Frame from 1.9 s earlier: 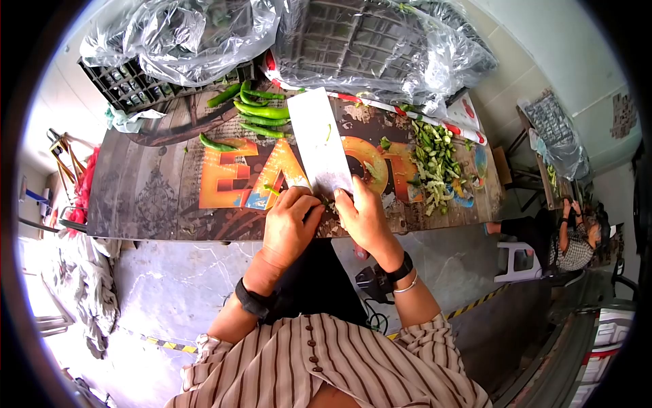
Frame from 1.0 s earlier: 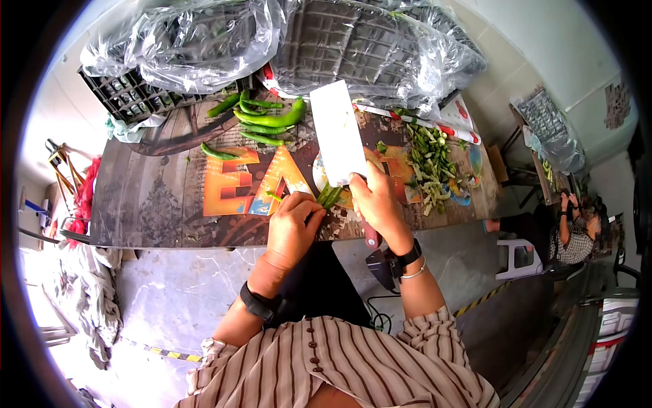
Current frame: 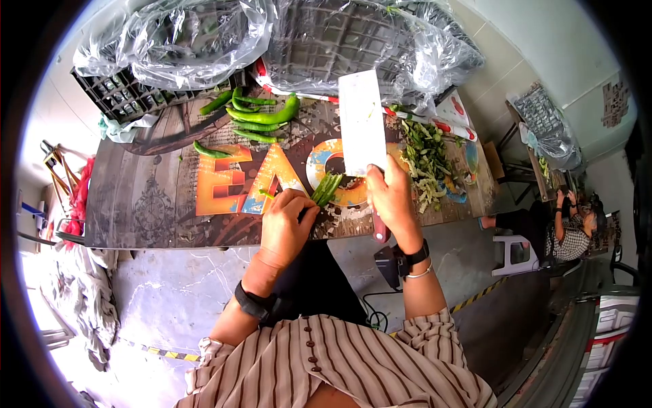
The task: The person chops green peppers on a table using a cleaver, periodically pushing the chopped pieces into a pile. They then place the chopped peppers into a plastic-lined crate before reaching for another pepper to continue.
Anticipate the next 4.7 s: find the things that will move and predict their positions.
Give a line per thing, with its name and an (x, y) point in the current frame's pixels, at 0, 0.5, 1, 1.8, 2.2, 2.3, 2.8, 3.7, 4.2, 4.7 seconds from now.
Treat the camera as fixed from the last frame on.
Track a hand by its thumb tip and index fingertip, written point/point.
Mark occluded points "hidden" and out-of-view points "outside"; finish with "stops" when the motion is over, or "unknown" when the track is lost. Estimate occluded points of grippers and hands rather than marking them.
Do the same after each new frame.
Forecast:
cleaver with red-brown handle: (363, 123) (371, 128) (399, 165) (352, 214) (408, 190) (393, 194) (389, 197) (382, 201) (364, 193) (356, 193)
cut green pepper: (324, 192) (324, 191) (326, 191) (300, 192) (322, 209) (325, 210) (320, 218) (320, 208) (321, 218) (325, 216)
left hand: (315, 207)/(311, 204) (316, 208)/(311, 204) (317, 204)/(315, 183) (278, 196)/(287, 186) (297, 207)/(314, 194) (299, 211)/(319, 194) (309, 216)/(323, 207) (290, 210)/(304, 203) (299, 218)/(310, 207) (308, 217)/(315, 208)
right hand: (365, 166)/(365, 163) (373, 169)/(373, 170) (397, 204)/(396, 208) (373, 242)/(374, 247) (413, 224)/(413, 229) (402, 229)/(402, 234) unknown

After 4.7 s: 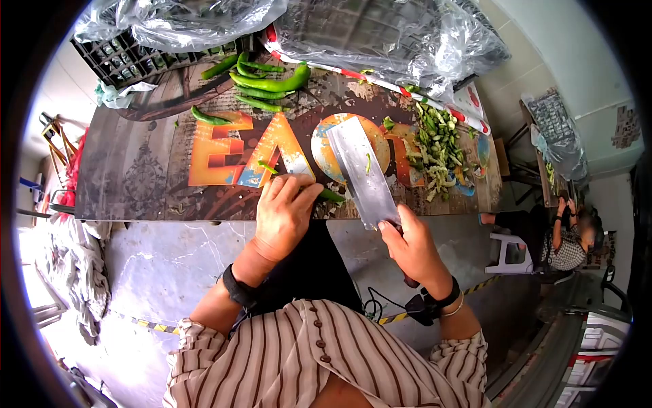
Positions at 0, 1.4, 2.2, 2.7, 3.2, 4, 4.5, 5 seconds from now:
cleaver with red-brown handle: (364, 173) (321, 174) (319, 172) (312, 146) (318, 173) (310, 136) (309, 172) (304, 143)
cut green pepper: (328, 195) (329, 190) (328, 194) (328, 195) (327, 197) (314, 187) stops
right hand: (380, 224)/(391, 224) (369, 215)/(374, 207) (367, 215)/(372, 207) (351, 192)/(357, 183) (362, 215)/(367, 205) (344, 176)/(350, 171) (356, 214)/(359, 206) (339, 185)/(346, 179)

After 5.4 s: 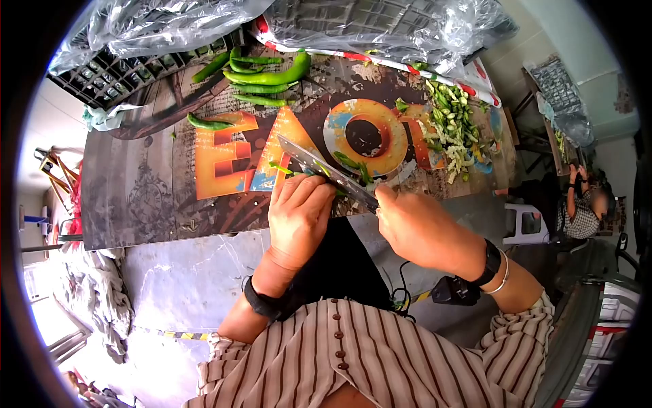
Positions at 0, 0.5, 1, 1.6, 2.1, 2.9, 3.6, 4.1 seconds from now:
cleaver with red-brown handle: (327, 171) (295, 154) (322, 159) (351, 157) (355, 162) (350, 165) (360, 164) (344, 177)
cut green pepper: (337, 191) (337, 191) (337, 190) (338, 193) (337, 191) (327, 189) (319, 187) (315, 190)
left hand: (328, 192)/(332, 185) (328, 194)/(331, 188) (331, 191)/(332, 186) (326, 200)/(331, 187) (328, 199)/(331, 181) (306, 200)/(311, 181) (308, 200)/(305, 177) (308, 200)/(305, 178)
right hand: (381, 214)/(387, 204) (353, 193)/(357, 185) (374, 196)/(382, 188) (398, 204)/(401, 188) (401, 207)/(407, 197) (396, 209)/(405, 202) (401, 206)/(407, 197) (392, 216)/(401, 209)

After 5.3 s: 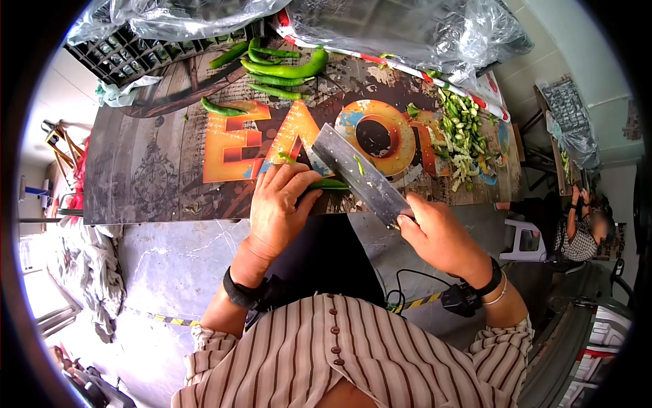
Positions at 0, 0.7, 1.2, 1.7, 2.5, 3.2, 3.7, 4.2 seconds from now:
cleaver with red-brown handle: (360, 175) (343, 170) (330, 183) (324, 181) (330, 155) (329, 154) (315, 170) (291, 158)
right hand: (400, 217)/(408, 211) (387, 215)/(396, 206) (386, 223)/(391, 215) (378, 228)/(386, 217) (374, 208)/(381, 195) (374, 207)/(381, 194) (372, 211)/(376, 198) (350, 195)/(356, 186)

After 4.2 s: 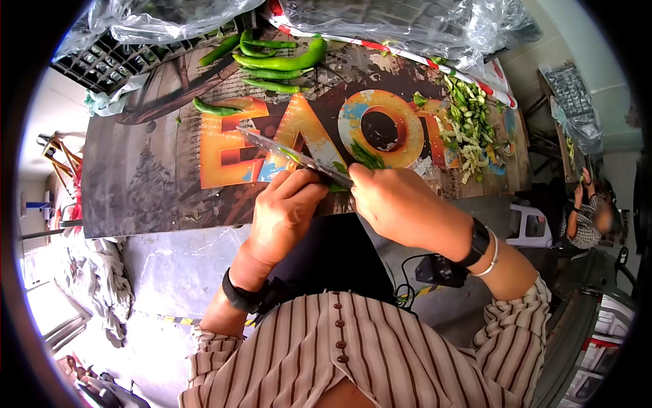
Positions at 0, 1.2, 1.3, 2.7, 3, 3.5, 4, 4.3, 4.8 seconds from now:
cleaver with red-brown handle: (293, 158) (276, 151) (292, 132) (300, 168) (273, 154) (302, 169) (270, 139) (296, 164) (269, 150)
left hand: (316, 194)/(325, 186) (312, 193)/(322, 184) (312, 193)/(322, 185) (310, 193)/(320, 186) (309, 194)/(317, 189) stops
right hand: (358, 195)/(364, 186) (341, 184)/(345, 176) (349, 176)/(356, 169) (366, 201)/(374, 196) (332, 184)/(344, 176) (360, 204)/(369, 195) (330, 175)/(338, 169) (352, 195)/(365, 189) (327, 181)/(338, 174)

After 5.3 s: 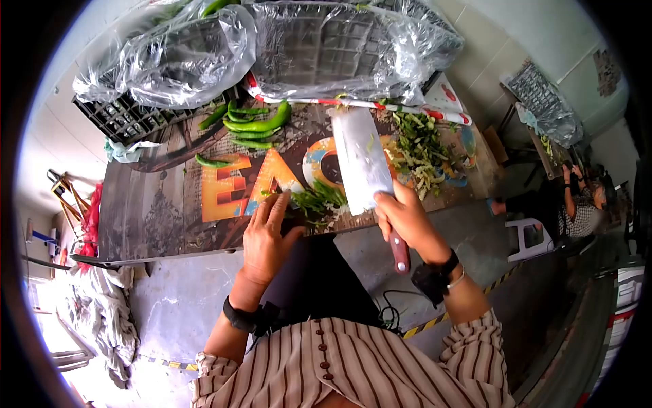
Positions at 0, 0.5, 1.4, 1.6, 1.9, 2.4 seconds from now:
cleaver with red-brown handle: (363, 161) (353, 206) outside (438, 83) (400, 151) (379, 160)
cut green pepper: (318, 201) (316, 199) outside hidden hidden hidden
left hand: (296, 226)/(285, 191) (306, 223)/(288, 186) outside (247, 95)/(249, 63) (218, 163)/(219, 139) (200, 178)/(203, 154)
right hand: (375, 195)/(373, 195) (368, 235)/(373, 240) (440, 20)/(436, 23) (447, 125)/(444, 129) (405, 188)/(407, 194) (383, 193)/(380, 194)

